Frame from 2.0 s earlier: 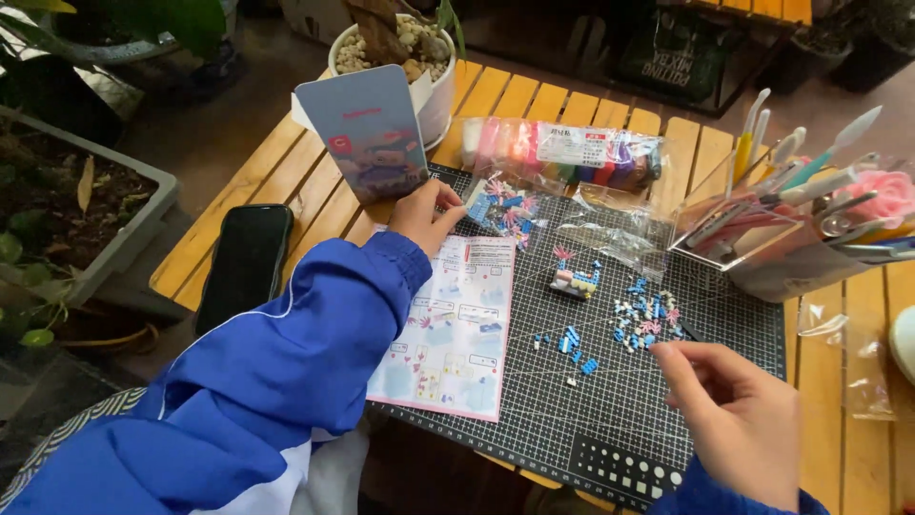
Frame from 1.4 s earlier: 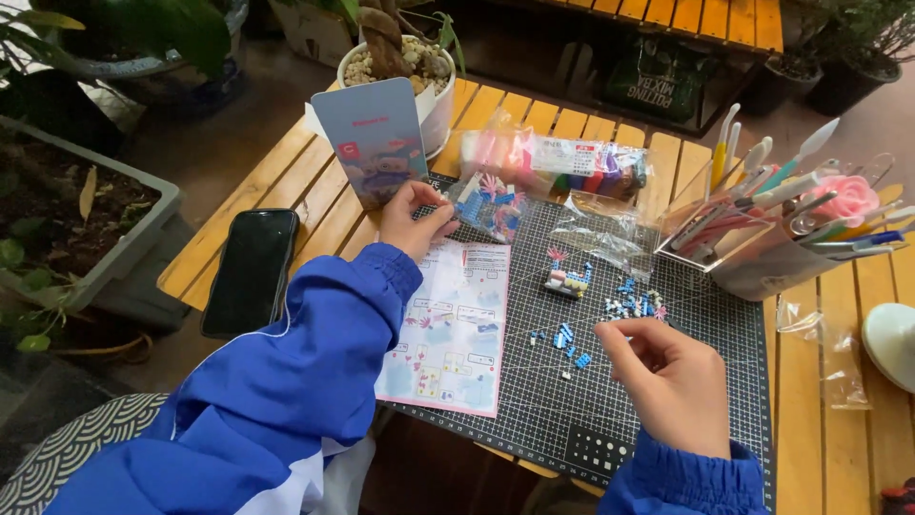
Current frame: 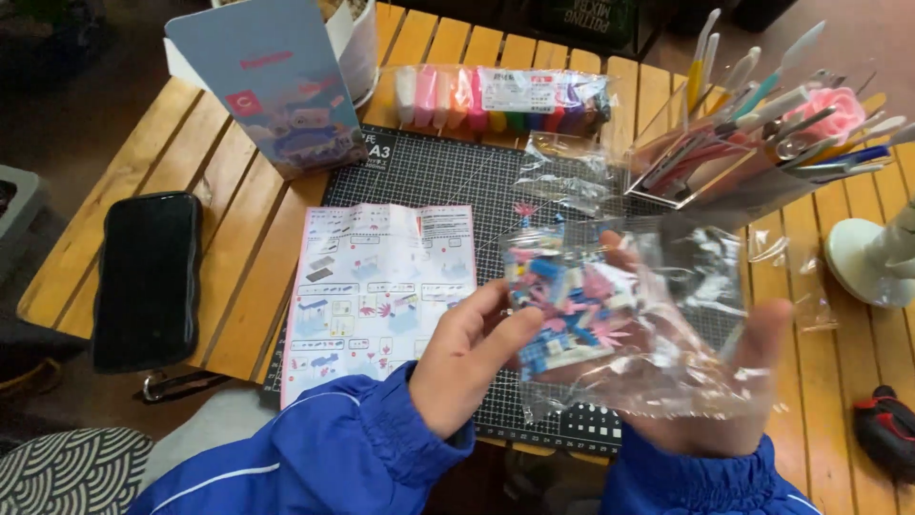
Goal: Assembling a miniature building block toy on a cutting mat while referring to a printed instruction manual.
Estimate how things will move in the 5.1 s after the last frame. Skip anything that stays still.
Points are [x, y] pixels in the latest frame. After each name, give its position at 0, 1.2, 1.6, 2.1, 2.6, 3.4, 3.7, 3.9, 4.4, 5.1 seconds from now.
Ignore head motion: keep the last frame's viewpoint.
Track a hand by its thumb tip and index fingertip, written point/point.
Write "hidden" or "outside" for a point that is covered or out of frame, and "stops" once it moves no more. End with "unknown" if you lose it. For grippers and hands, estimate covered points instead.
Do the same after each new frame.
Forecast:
clear plastic bag of mini blocks: [618, 312] [536, 393] [533, 392] [536, 362] [457, 262] [537, 339] [566, 367] [567, 367] [601, 370] [601, 350]
short thin light blue brick: hidden hidden hidden [514, 346] [589, 335] hidden hidden hidden hidden hidden
left hand: [532, 312]/[550, 282] [488, 362]/[497, 348] [491, 366]/[492, 361] [466, 338]/[462, 299] [390, 279]/[398, 254] [462, 330]/[476, 304] [472, 348]/[484, 326] [472, 345]/[486, 319] [518, 377]/[514, 325] [526, 362]/[512, 292]
right hand: [773, 301]/[603, 248] [528, 362]/[510, 350] [512, 373]/[503, 350] [530, 348]/[534, 334] [604, 338]/[605, 331] [600, 367]/[578, 362] [670, 380]/[678, 338] [650, 395]/[638, 390] [692, 406]/[688, 362] [629, 394]/[623, 359]

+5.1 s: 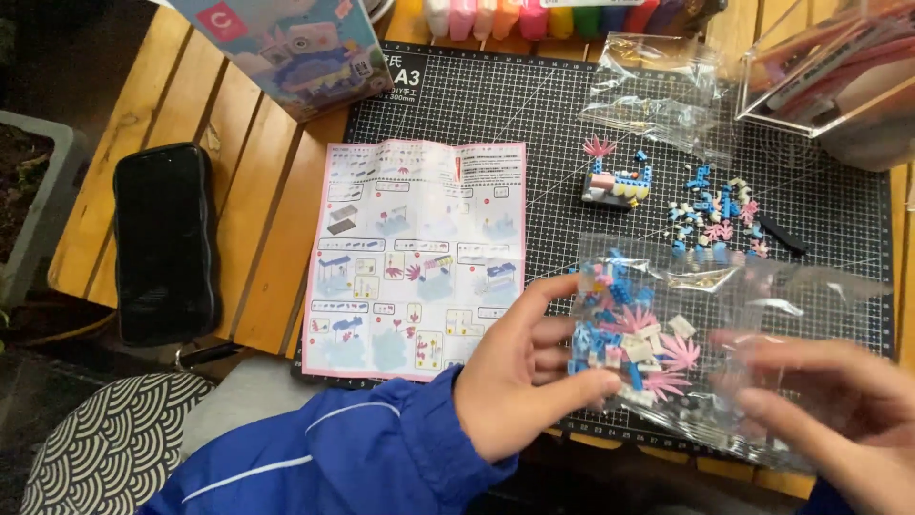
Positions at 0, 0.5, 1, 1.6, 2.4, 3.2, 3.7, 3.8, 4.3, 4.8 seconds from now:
clear plastic bag of mini blocks: [708, 348] [688, 354] [674, 348] [672, 363] [663, 369] [654, 335] [462, 207] [463, 207] [562, 231] [648, 322]
long white brick: hidden [608, 414] [607, 400] [627, 413] [624, 400] [760, 357] [693, 363] [687, 360] [650, 339] [645, 333]
left hand: [615, 380]/[591, 275] [600, 393]/[587, 295] [589, 398]/[587, 302] [605, 407]/[603, 320] [605, 409]/[600, 329] [583, 382]/[572, 309] [458, 290]/[423, 224] [458, 290]/[423, 224] [500, 316]/[486, 258] [548, 359]/[509, 285]
right hand: [742, 404]/[736, 358] [688, 420]/[641, 409] [680, 401]/[638, 392] [659, 403]/[645, 389] [663, 411]/[660, 398] [792, 348]/[796, 333] [717, 349]/[710, 355] [711, 345]/[706, 351] [671, 329]/[687, 353] [806, 356]/[778, 332]

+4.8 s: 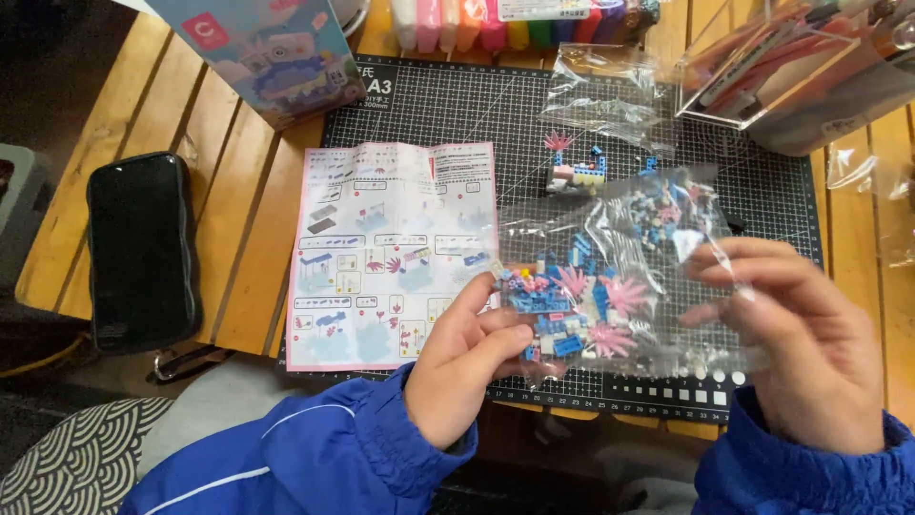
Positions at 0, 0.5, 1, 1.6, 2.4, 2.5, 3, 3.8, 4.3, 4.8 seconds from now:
clear plastic bag of mini blocks: [608, 286] [631, 337] [624, 336] [621, 335] [604, 305] [598, 290] [409, 148] [492, 96] [468, 49] [450, 52]
long light blue brick: hidden [568, 333] [573, 337] [583, 338] [629, 305] [639, 296] [629, 321] stops
left hand: [521, 326]/[483, 269] [535, 337]/[515, 285] [554, 350]/[548, 352] [551, 343]/[537, 352] [518, 318]/[531, 285] [506, 305]/[519, 271] [388, 216]/[402, 205] [417, 123]/outside [437, 51]/[437, 27] [385, 75]/outside
right hand: [739, 300]/[715, 282] [676, 340]/[622, 359] [608, 354]/[600, 335] [609, 348]/[603, 330] [661, 306]/[663, 309] [671, 293]/[674, 297] [652, 312]/[647, 327] [569, 143]/[570, 159] [736, 125]/[777, 74] [761, 146]/[761, 125]

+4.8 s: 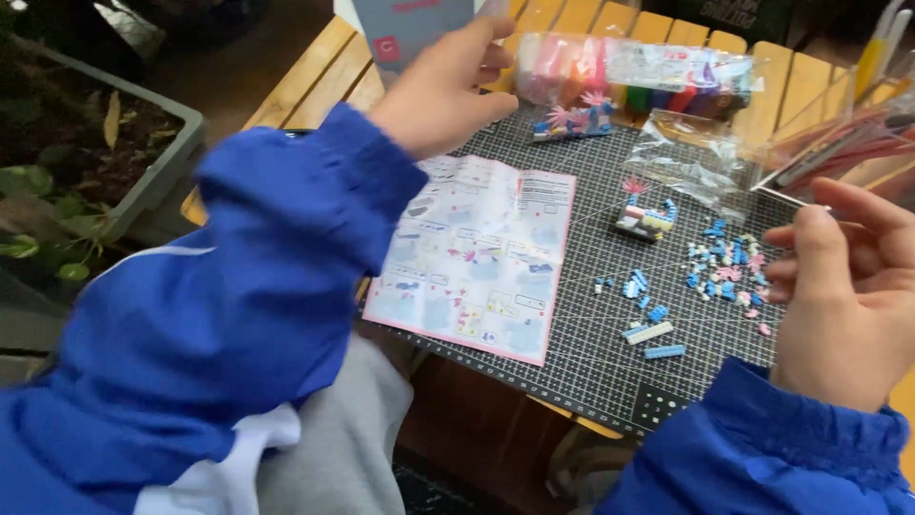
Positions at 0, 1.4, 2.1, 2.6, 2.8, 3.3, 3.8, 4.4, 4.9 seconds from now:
pink-bordered instruction sheet: [472, 255] [471, 274] [510, 248] [494, 224] [488, 230] [490, 246] [498, 241] [499, 244] [477, 225]
left hand: [509, 100]/[514, 28] [502, 267]/[512, 180] [501, 209]/[437, 102] [475, 182]/[478, 137] [468, 186]/[479, 149] [475, 204]/[501, 172] [476, 206]/[501, 173] [476, 204]/[499, 172] [474, 201]/[489, 169]
right hand: [816, 205]/[819, 188] [540, 281]/[536, 262] [592, 263]/[587, 243] [571, 288]/[553, 272] [560, 295]/[542, 281] [575, 287]/[560, 288] [577, 284]/[566, 294] [575, 284]/[564, 295] [685, 276]/[673, 276]

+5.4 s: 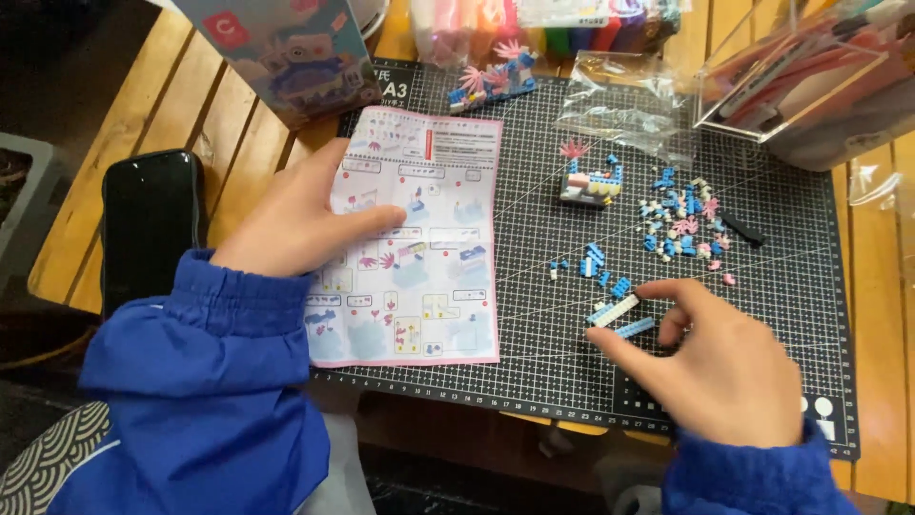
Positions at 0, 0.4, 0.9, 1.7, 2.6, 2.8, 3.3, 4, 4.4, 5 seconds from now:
pink-bordered instruction sheet: [407, 239] [407, 236] [419, 219] stops
long white brick: [615, 310] [617, 313] [674, 217] [627, 135] [604, 156] [600, 159] [581, 170] [569, 184] stops
partly built block model with pink frond: [589, 185] [589, 185] [589, 185] [589, 185] [589, 185] [589, 185] [572, 195] [564, 204] stops
left hand: [397, 216]/[383, 167] [397, 205]/[345, 116] [386, 195]/[341, 109] [432, 269]/[440, 198] [422, 206]/[458, 176] [439, 225]/[460, 183] [449, 228]/[470, 189] [481, 199]/[498, 185] [496, 203]/[513, 190] [531, 209]/[532, 192]
right hand: [594, 331]/[640, 303] [595, 332]/[639, 309] [662, 245]/[686, 191] [641, 152]/[647, 145] [618, 166]/[620, 158] [613, 171]/[617, 160] [593, 181]/[597, 172] [584, 192]/[582, 183] [583, 192]/[581, 181] [578, 188]/[573, 181]

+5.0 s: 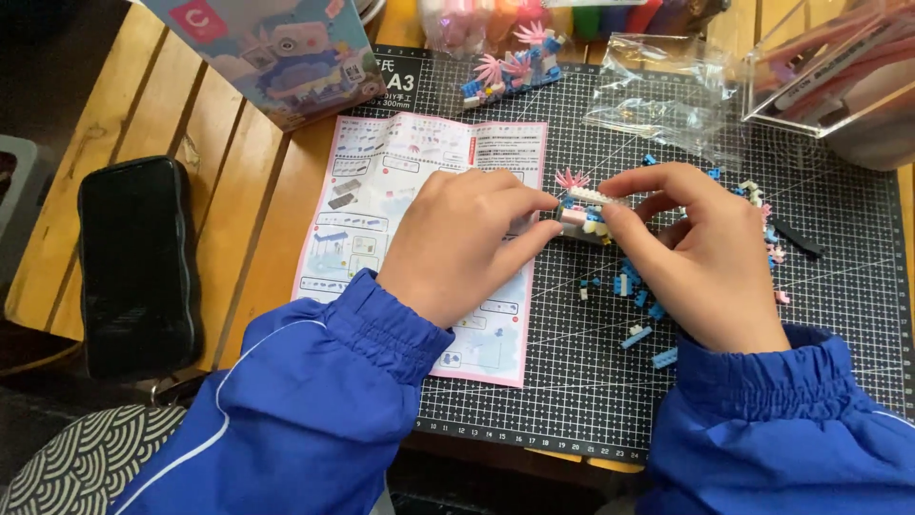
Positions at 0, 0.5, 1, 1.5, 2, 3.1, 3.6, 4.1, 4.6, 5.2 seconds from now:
left hand: [553, 228]/[553, 208] [550, 221]/[564, 196] [539, 214]/[542, 204] [448, 201]/[465, 182] [471, 254]/[493, 224] [498, 305]/[517, 230] [543, 268]/[559, 184] [547, 273]/[561, 203] [532, 235]/[557, 205] [537, 230]/[555, 201]
right hand: [609, 205]/[602, 195] [653, 186]/[632, 181] [630, 203]/[622, 195] [626, 203]/[618, 198] [625, 207]/[618, 200] [626, 207]/[622, 201] [627, 204]/[619, 197] [625, 204]/[618, 197] [632, 205]/[621, 195] [635, 205]/[627, 200]

